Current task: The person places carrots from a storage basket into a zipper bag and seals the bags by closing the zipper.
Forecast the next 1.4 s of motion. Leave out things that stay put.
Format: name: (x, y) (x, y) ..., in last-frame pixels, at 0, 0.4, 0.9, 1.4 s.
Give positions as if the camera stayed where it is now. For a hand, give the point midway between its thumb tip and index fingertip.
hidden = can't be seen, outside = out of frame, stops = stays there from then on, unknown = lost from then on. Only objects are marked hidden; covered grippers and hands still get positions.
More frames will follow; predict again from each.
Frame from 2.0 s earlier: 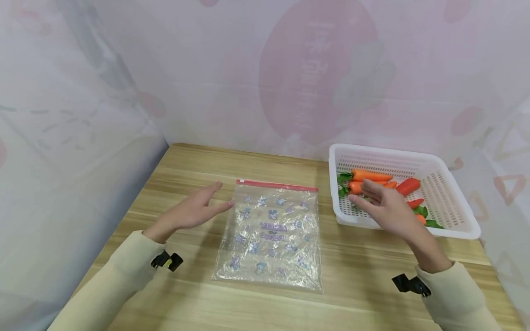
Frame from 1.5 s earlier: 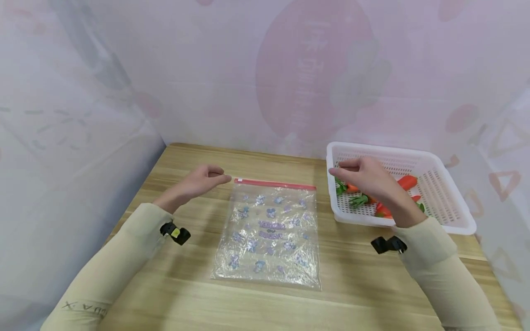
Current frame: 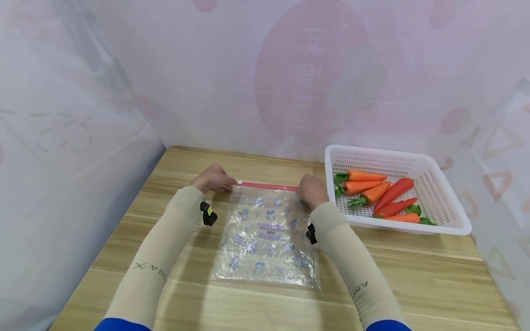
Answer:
clear printed zipper bag with red seal: (268, 234) (267, 234) (263, 229) (261, 215)
left hand: (228, 186) (227, 186) (219, 181) (214, 166)
right hand: (295, 198) (293, 196) (298, 178) (294, 160)

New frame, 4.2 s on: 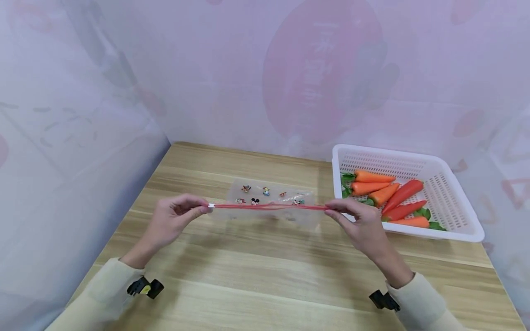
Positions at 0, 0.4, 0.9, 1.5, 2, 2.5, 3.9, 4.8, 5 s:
clear printed zipper bag with red seal: (268, 202) (267, 206) (267, 210) (269, 209) (273, 209) (275, 209) (269, 207) (272, 212) (271, 213)
left hand: (201, 209) (205, 211) (258, 223) (265, 230) (268, 222) (274, 221) (229, 206) (262, 217) (262, 217)
right hand: (319, 210) (316, 212) (315, 215) (313, 218) (307, 237) (278, 240) (305, 229) (305, 227) (314, 227)

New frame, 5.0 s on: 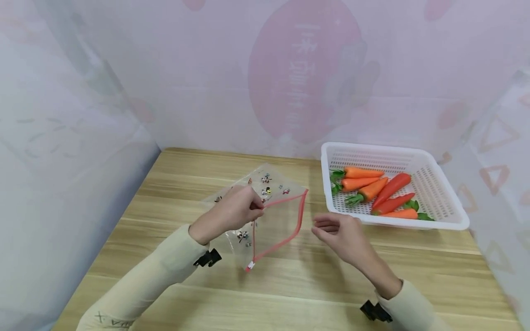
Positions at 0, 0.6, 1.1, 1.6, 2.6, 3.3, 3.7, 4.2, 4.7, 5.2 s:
orange carrot with green leaves: (402, 215) (402, 215) (402, 215) (402, 215) (402, 214) (397, 209) (400, 200) (388, 194) (369, 207) (346, 220)
right hand: (306, 225) (351, 208) (383, 204) (392, 207) (397, 215) (395, 212) (402, 207) (392, 207) (376, 219) (359, 231)

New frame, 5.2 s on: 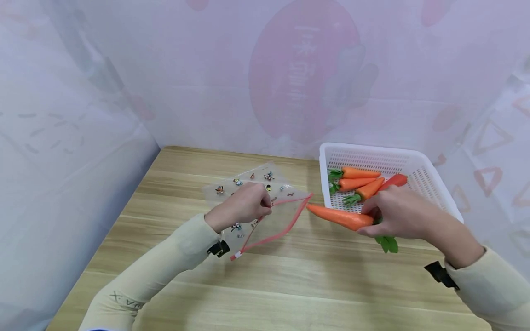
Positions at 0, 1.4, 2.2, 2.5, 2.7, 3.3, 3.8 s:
clear printed zipper bag with red seal: (260, 206) (256, 207) (239, 217) stops
orange carrot with green leaves: (344, 218) (289, 212) (275, 215) (269, 219) (265, 222) stops
left hand: (262, 215) (262, 213) (252, 213) stops
right hand: (356, 229) (292, 223) (281, 225) (273, 227) (268, 227) (276, 220) (324, 206)

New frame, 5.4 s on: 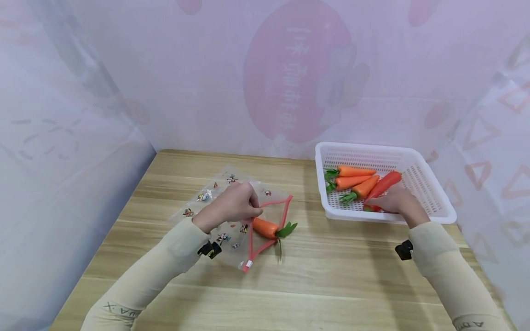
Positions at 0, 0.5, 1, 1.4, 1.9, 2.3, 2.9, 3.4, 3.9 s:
red chili pepper: (379, 204) (379, 205) (392, 194) (403, 190) (411, 184) (415, 180) (397, 174) (372, 175) (354, 183)
right hand: (367, 199) (365, 206) (383, 205) (400, 194) (412, 187) (420, 183) (410, 174) (390, 178) (374, 185)

